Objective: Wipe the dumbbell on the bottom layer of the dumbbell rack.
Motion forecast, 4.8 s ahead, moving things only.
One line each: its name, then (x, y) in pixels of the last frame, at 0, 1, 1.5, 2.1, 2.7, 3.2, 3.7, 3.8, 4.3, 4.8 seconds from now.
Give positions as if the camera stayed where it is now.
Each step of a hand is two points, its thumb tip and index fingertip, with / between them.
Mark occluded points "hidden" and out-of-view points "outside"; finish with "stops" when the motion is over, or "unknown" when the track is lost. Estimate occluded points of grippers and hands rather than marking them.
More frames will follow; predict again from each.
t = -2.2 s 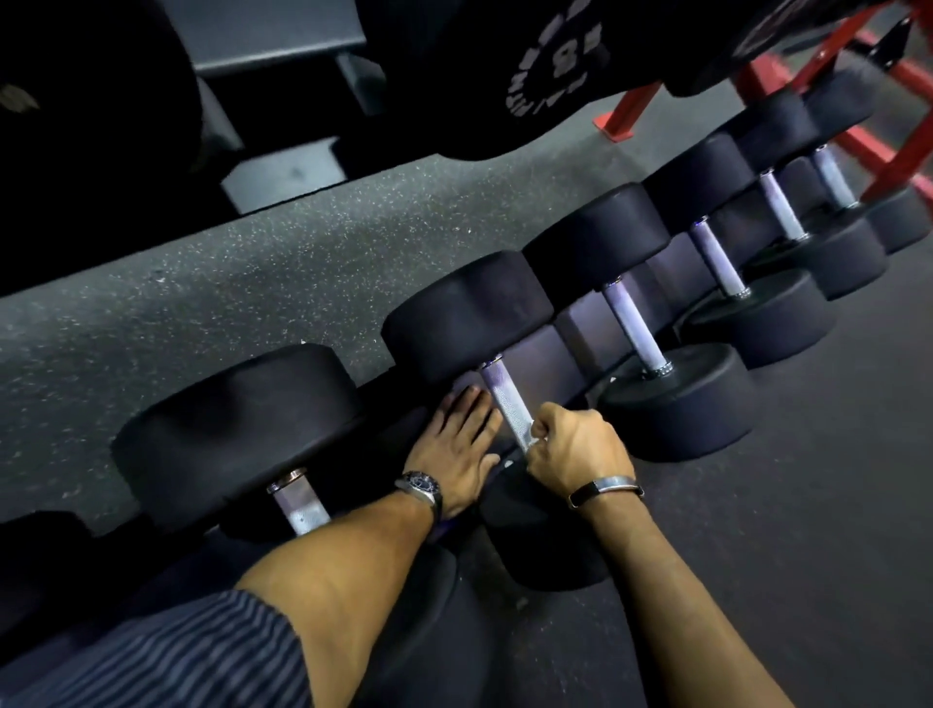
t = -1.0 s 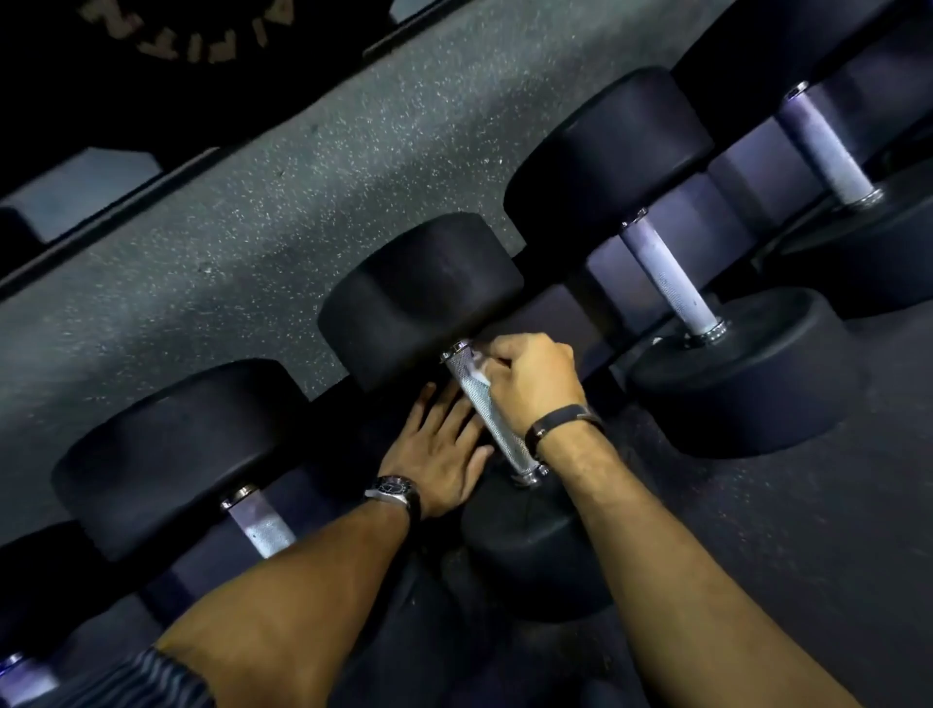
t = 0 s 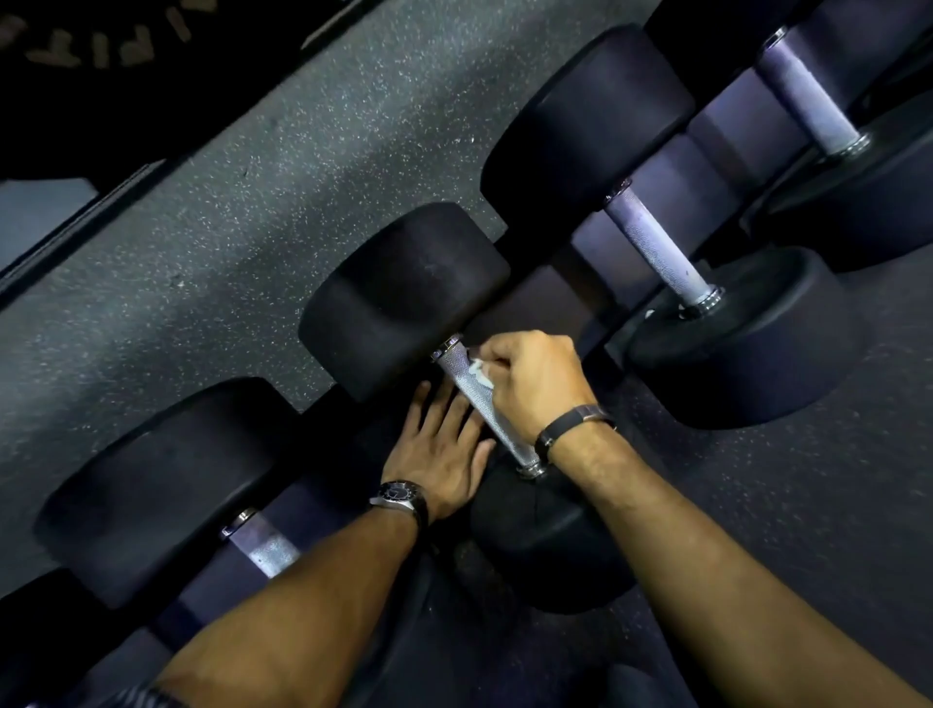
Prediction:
small white wipe: (480, 374) (483, 373) (470, 399) (488, 398) (475, 382) (496, 435) (503, 408) (460, 405) hidden hidden
left hand: (487, 439)/(478, 393) (485, 439)/(475, 398) (486, 441)/(474, 404) (486, 442)/(475, 401) (486, 440)/(477, 397) (467, 472)/(457, 407) (445, 491)/(447, 417) (444, 493)/(446, 417) (437, 497)/(445, 416) (434, 498)/(445, 417)
right hand: (485, 365)/(475, 368) (475, 367)/(492, 385) (501, 401)/(464, 397) (486, 404)/(475, 406) (460, 401)/(467, 398) (516, 440)/(505, 450) (500, 397)/(504, 396) (478, 402)/(459, 384) (466, 418)/(486, 412) (466, 427)/(471, 428)

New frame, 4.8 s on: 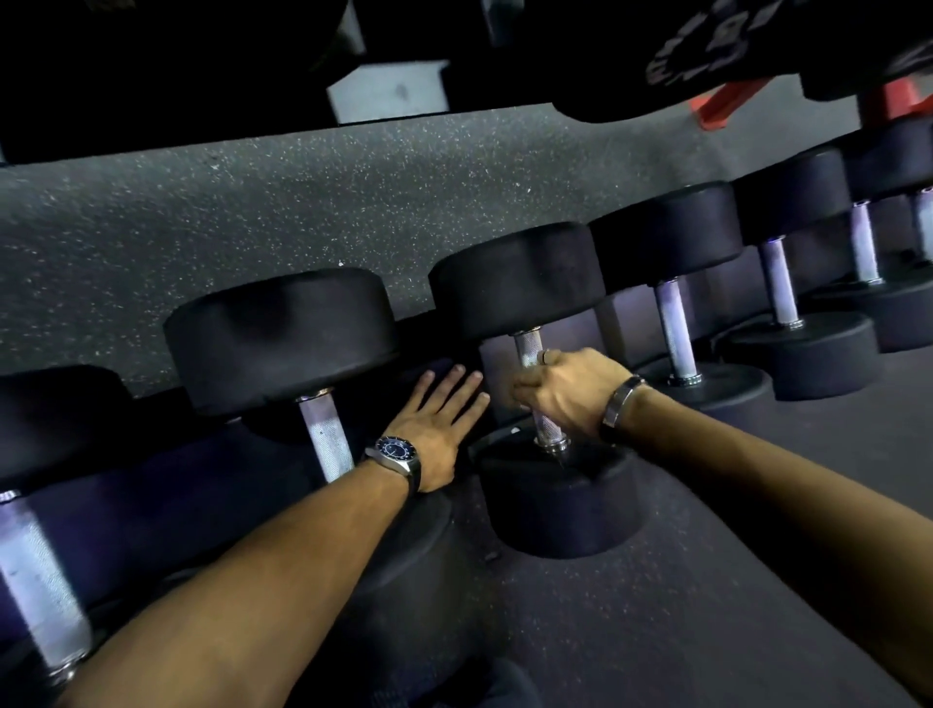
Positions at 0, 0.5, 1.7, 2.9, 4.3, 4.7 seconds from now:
small white wipe: hidden hidden (550, 435) (729, 343) (683, 291) (694, 298)
left hand: (445, 447)/(484, 385) (445, 446)/(484, 383) (468, 421)/(482, 386) (639, 371)/(638, 359) (624, 375)/(639, 348) (626, 374)/(637, 348)
right hand: (529, 391)/(520, 397) (517, 400)/(525, 400) (547, 424)/(546, 431) (718, 376)/(738, 315) (692, 281)/(688, 302) (697, 284)/(689, 285)

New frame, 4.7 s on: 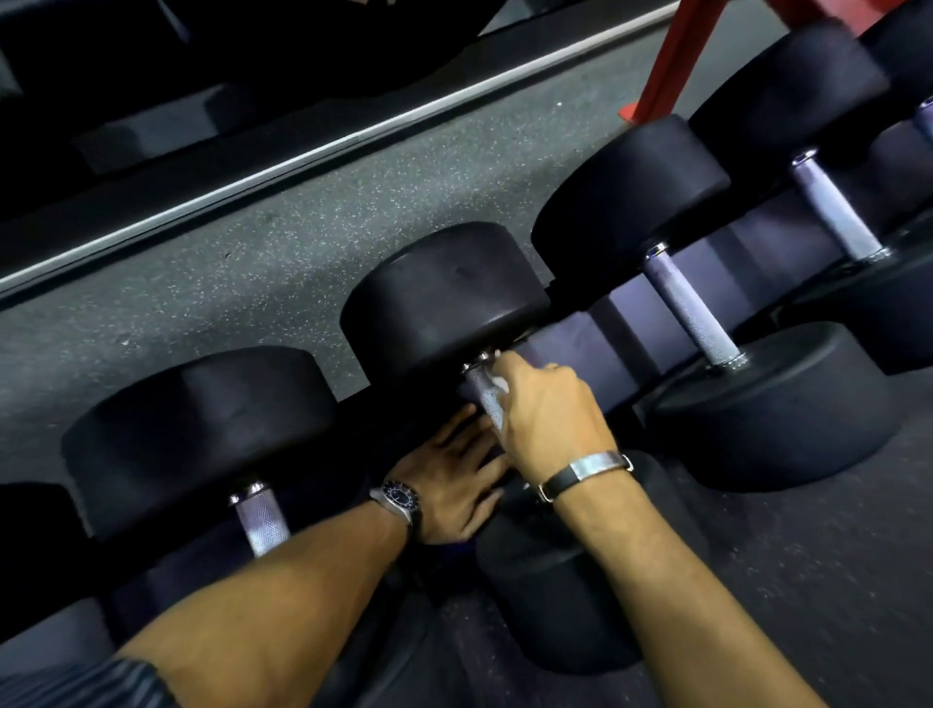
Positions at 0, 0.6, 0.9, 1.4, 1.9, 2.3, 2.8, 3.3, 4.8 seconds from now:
small white wipe: (497, 387) (487, 393) (495, 387) (492, 397) (512, 419) (526, 446) (486, 382) hidden (513, 398)
right hand: (482, 371)/(494, 367) (503, 403)/(486, 376) (489, 387)/(493, 386) (481, 410)/(485, 404) (510, 440)/(511, 436) (528, 469)/(530, 463) (474, 394)/(475, 384) (511, 461)/(517, 452) (524, 400)/(507, 388)

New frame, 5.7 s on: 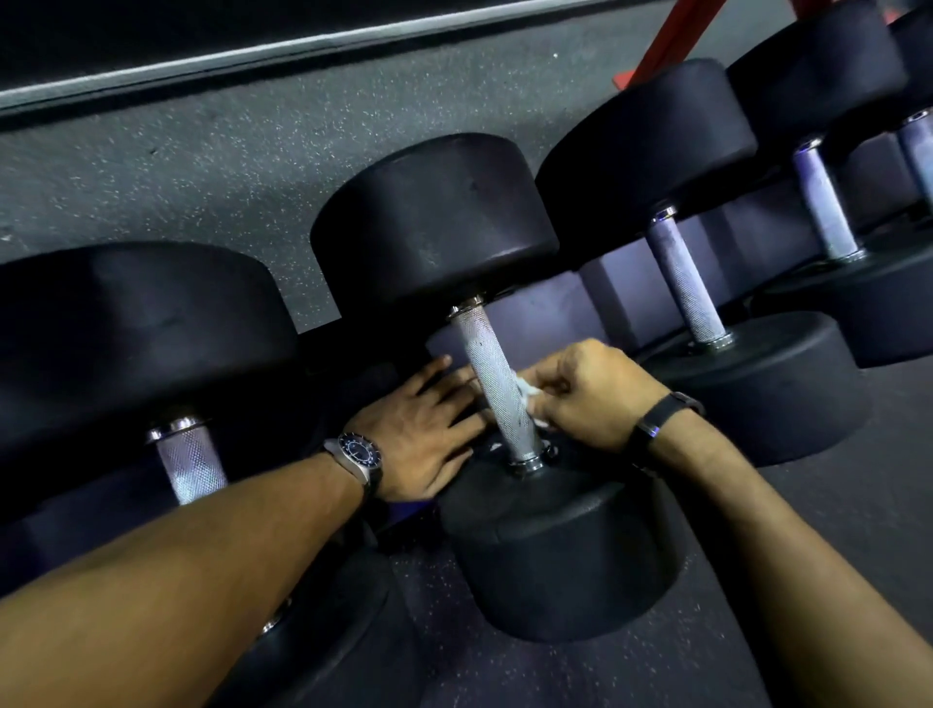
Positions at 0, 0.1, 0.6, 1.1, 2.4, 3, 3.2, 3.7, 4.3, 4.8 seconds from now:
small white wipe: (531, 399) (541, 420) (493, 365) (498, 374) (533, 364) (461, 413) (458, 397) (450, 354) hidden hidden
left hand: (470, 449)/(484, 405) (468, 451)/(483, 406) (469, 449)/(493, 400) (467, 450)/(490, 402) (466, 449)/(484, 408) (475, 447)/(495, 399) (480, 446)/(498, 400) (476, 443)/(492, 402) (478, 444)/(499, 394) (481, 440)/(505, 391)
right hand: (518, 396)/(505, 392) (535, 423)/(514, 415) (499, 365)/(476, 354) (498, 373)/(478, 368) (554, 352)/(514, 346) (467, 395)/(480, 395) (468, 384)/(475, 375) (468, 386)/(481, 385) (473, 423)/(502, 438) (476, 414)/(478, 413)

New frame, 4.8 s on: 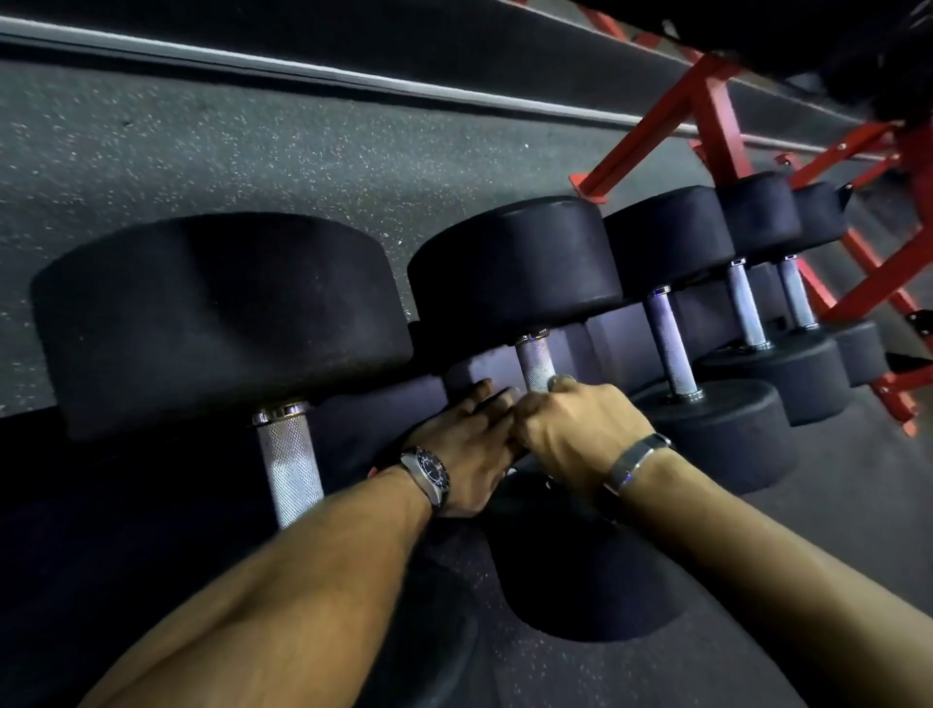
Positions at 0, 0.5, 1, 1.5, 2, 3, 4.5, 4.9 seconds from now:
small white wipe: hidden (584, 438) (710, 344) (698, 342) (700, 356) (712, 292) (667, 324) (676, 327)
left hand: (510, 462)/(530, 419) (491, 481)/(510, 432) (498, 467)/(487, 424) (494, 470)/(484, 429) (510, 465)/(510, 426) (599, 393)/(583, 348) stops
right hand: (537, 433)/(533, 432) (590, 442)/(575, 441) (731, 370)/(700, 341) (699, 346)/(705, 339) (709, 342)/(706, 341) (716, 293)/(705, 284) (674, 329)/(661, 322) (676, 330)/(669, 324)

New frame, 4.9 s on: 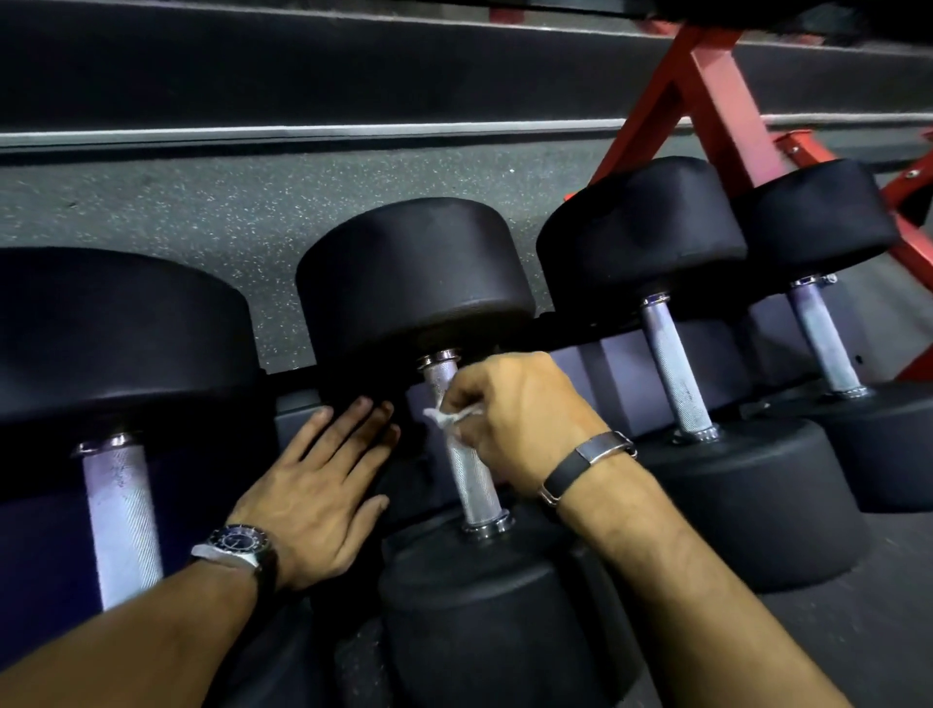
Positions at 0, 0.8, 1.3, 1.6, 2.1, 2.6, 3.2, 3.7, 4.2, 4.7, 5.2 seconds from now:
small white wipe: (449, 418) (435, 378) (471, 501) (489, 405) (466, 392) (462, 395) (485, 447) (501, 481) (507, 486) (448, 395) (457, 423)
right hand: (446, 422)/(436, 413) (440, 374)/(425, 361) (474, 521)/(461, 500) (474, 396)/(487, 406) (470, 384)/(464, 397) (466, 389)/(462, 411) (490, 442)/(500, 455) (505, 461)/(516, 474) (508, 489)/(520, 494) (477, 424)/(437, 399) (482, 434)/(442, 418)

